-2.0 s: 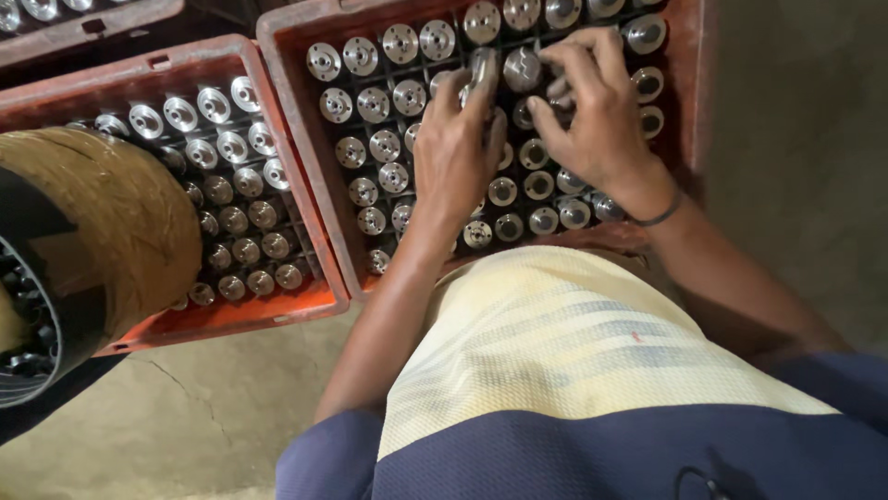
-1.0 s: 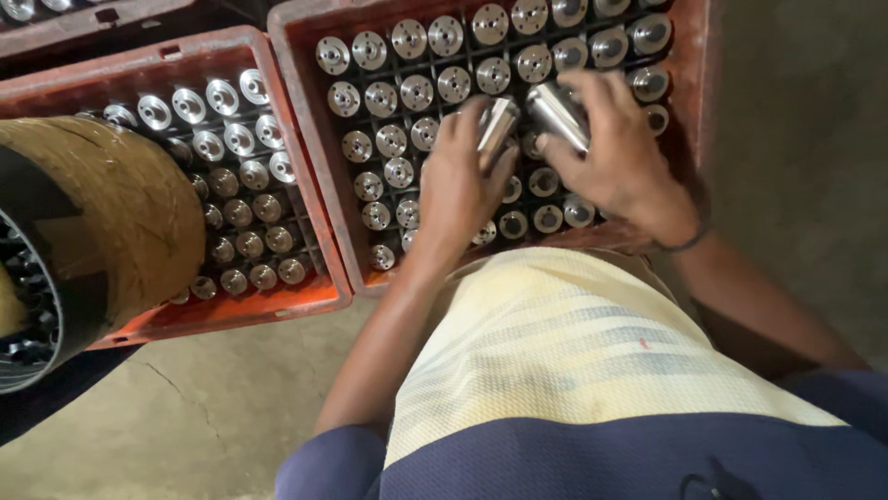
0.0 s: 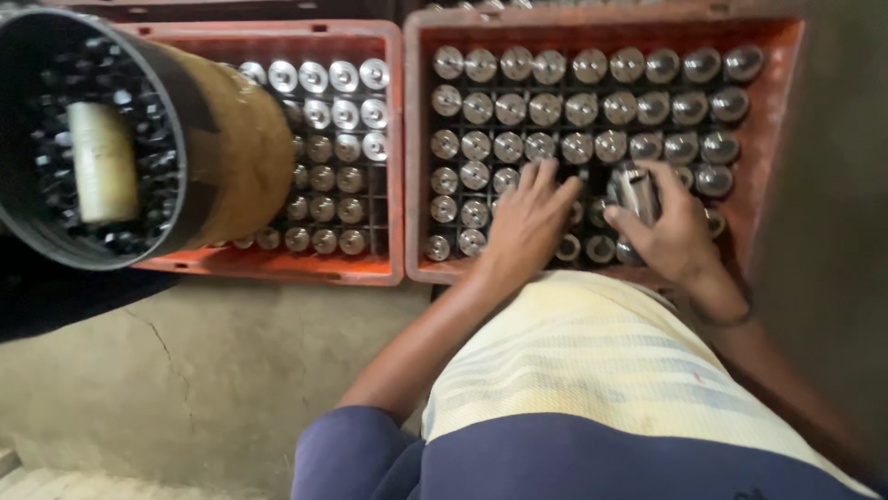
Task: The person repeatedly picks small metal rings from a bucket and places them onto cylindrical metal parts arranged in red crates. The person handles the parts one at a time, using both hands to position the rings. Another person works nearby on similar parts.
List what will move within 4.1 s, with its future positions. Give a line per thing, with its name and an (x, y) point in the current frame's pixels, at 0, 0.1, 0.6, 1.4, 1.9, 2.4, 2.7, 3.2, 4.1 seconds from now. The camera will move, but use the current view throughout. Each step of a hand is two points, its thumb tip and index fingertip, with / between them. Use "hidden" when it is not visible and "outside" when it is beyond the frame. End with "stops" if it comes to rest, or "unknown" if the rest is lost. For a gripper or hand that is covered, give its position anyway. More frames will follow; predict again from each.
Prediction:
steel cylinder: (580, 186) (583, 187) (599, 189) (574, 134) stops
steel cylinder: (634, 194) (640, 201) (655, 211) (548, 25) stops
steel cylinder: hidden hidden hidden hidden (561, 194) (550, 165) hidden hidden (494, 78)
steel cylinder: (564, 199) (564, 199) (564, 199) (564, 199) (653, 202) (598, 176) (552, 91) stops
steel cylinder: (566, 249) (566, 249) (566, 249) (566, 249) (566, 249) (554, 219) (544, 197) (526, 152) (475, 128)
steel cylinder: (599, 249) (599, 249) (599, 249) (599, 249) (599, 249) (596, 218) (594, 199) (593, 176) (530, 129)
left hand: (566, 208)/(575, 179) (558, 208)/(572, 182) (620, 238)/(644, 224) (590, 219)/(573, 203) (556, 189)/(541, 164) (546, 197)/(565, 160) (540, 186)/(554, 172) (532, 140)/(530, 112) (467, 123)/(464, 66)
right hand: (615, 207)/(632, 171) (616, 214)/(635, 175) (647, 222)/(660, 181) (628, 238)/(643, 205) (690, 205)/(704, 173) (582, 199)/(602, 142) (584, 215)/(594, 172) (635, 147)/(636, 149) (615, 130)/(622, 77)

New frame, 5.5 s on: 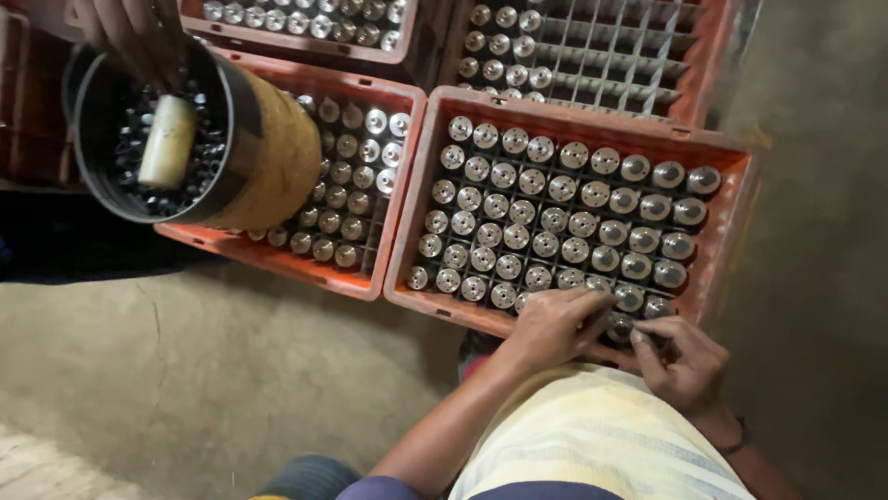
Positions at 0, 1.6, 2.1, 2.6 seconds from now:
left hand: (608, 316)/(611, 301) (449, 236)/(416, 180) (442, 232)/(407, 174) (435, 233)/(417, 189)

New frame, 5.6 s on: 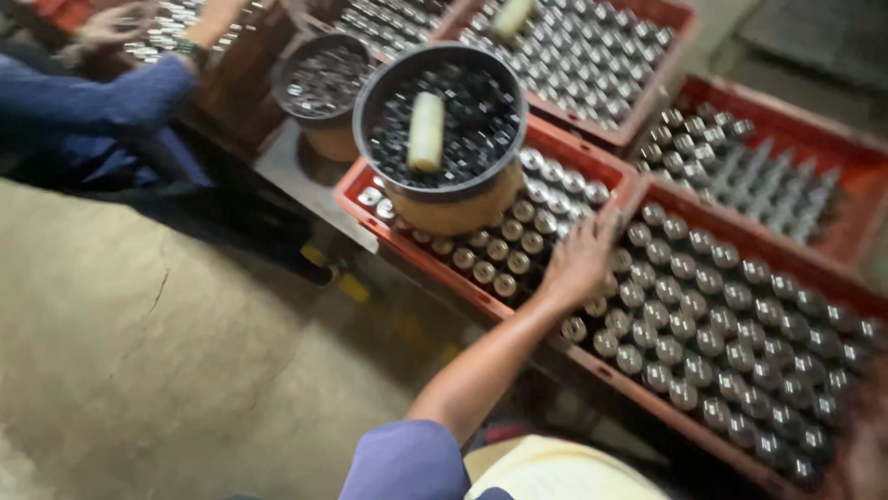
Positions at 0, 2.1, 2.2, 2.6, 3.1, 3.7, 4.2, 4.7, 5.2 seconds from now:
left hand: (603, 269)/(609, 209) (621, 255)/(621, 201) (623, 253)/(622, 198) (605, 265)/(626, 217) (690, 277)/(708, 228) (662, 341)/(700, 293) (704, 270)/(736, 227) (707, 272)/(724, 231) (708, 277)/(719, 239)

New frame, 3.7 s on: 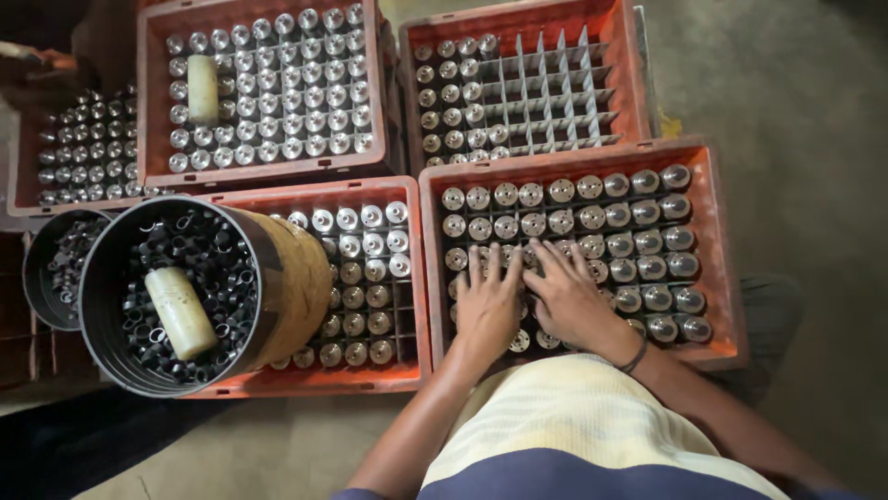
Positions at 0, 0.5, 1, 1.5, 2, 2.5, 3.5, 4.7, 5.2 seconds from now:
left hand: (517, 298)/(516, 242) (511, 213)/(507, 165) (513, 214)/(503, 171) (517, 218)/(505, 179) (515, 220)/(506, 175) (524, 228)/(516, 186) (532, 238)/(522, 194) (274, 261)/(245, 227) (253, 295)/(251, 275)
right hand: (543, 301)/(523, 262) (522, 230)/(520, 176) (532, 221)/(531, 176) (540, 216)/(542, 170) (539, 225)/(536, 179) (536, 233)/(535, 188) (532, 247)/(535, 198) (592, 319)/(592, 287) (664, 359)/(666, 343)

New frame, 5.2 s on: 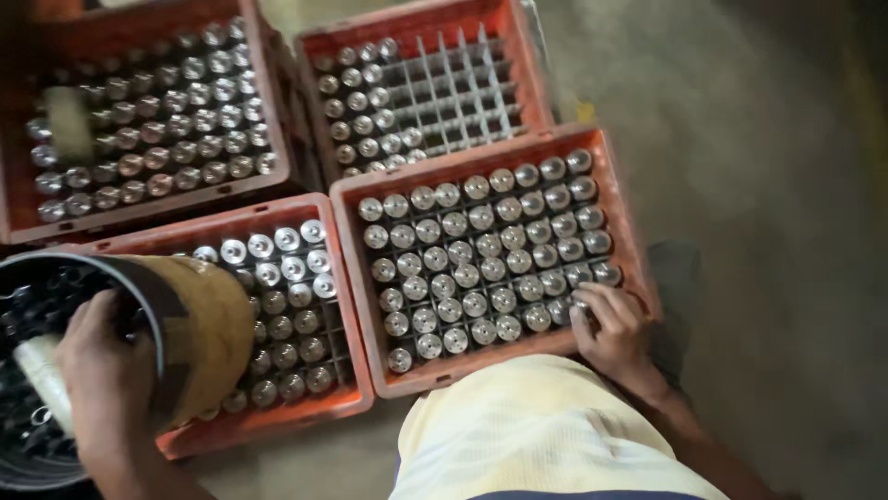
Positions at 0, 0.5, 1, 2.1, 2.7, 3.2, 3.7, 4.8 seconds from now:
steel cylinder: (527, 175) (527, 175) (527, 175) hidden hidden (524, 142) hidden hidden
steel cylinder: (552, 168) (552, 168) (552, 168) hidden hidden (597, 128) (557, 143) hidden
steel cylinder: (531, 203) (531, 203) (531, 203) hidden hidden hidden hidden (543, 178)
steel cylinder: (558, 196) (558, 196) (558, 196) hidden hidden hidden hidden (584, 170)
left hand: (141, 321)/(134, 299) (156, 275)/(144, 253) (56, 288)/(14, 278) (498, 172)/(481, 149) (529, 153)/(519, 153) (526, 130)/(502, 124) (536, 153)/(532, 147) (549, 183)/(535, 163)
right hand: (571, 309)/(570, 294) (562, 284)/(555, 266) (566, 253)/(561, 236) (541, 147)/(542, 121) (557, 141)/(546, 122) (632, 84)/(606, 78) (571, 148)/(568, 131) (568, 167)/(572, 147)

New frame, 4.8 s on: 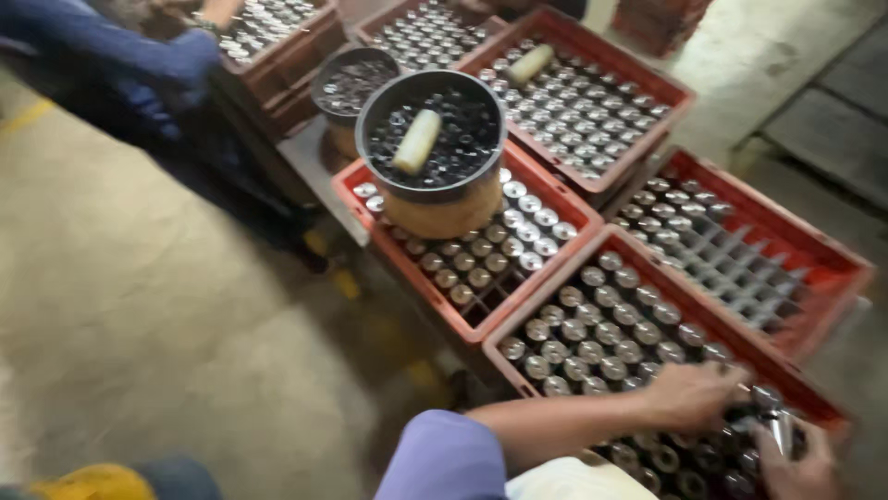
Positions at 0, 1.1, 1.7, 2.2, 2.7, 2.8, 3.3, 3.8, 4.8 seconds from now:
steel cylinder: (735, 393) hidden (715, 411) stops
steel cylinder: (781, 432) (743, 426) (743, 426) (743, 426) (743, 426) (743, 426) (743, 426) (743, 426) hidden
steel cylinder: hidden (709, 394) (694, 433) stops
steel cylinder: hidden (787, 469) (724, 450) (724, 450) (724, 450) (724, 450) (724, 450) (724, 450) hidden
steel cylinder: hidden hidden hidden (684, 433) (679, 458) stops
steel cylinder: hidden hidden hidden outside (703, 474) (703, 474) (703, 474) (703, 474) hidden
steel cylinder: hidden hidden hidden hidden hidden hidden (645, 465) (640, 493) (640, 493)
left hand: (731, 407)/(736, 382) (727, 399)/(706, 388) (675, 440)/(659, 427) (696, 383)/(703, 399) (656, 469)/(652, 453) (655, 474)/(644, 455) (672, 488)/(652, 452) outside/(611, 486) outside
right hand: (751, 426)/(775, 420) (783, 456)/(783, 454) (707, 476)/(731, 470) (749, 480)/(766, 468) outside/(700, 491) outside/(691, 496) outside outside outside

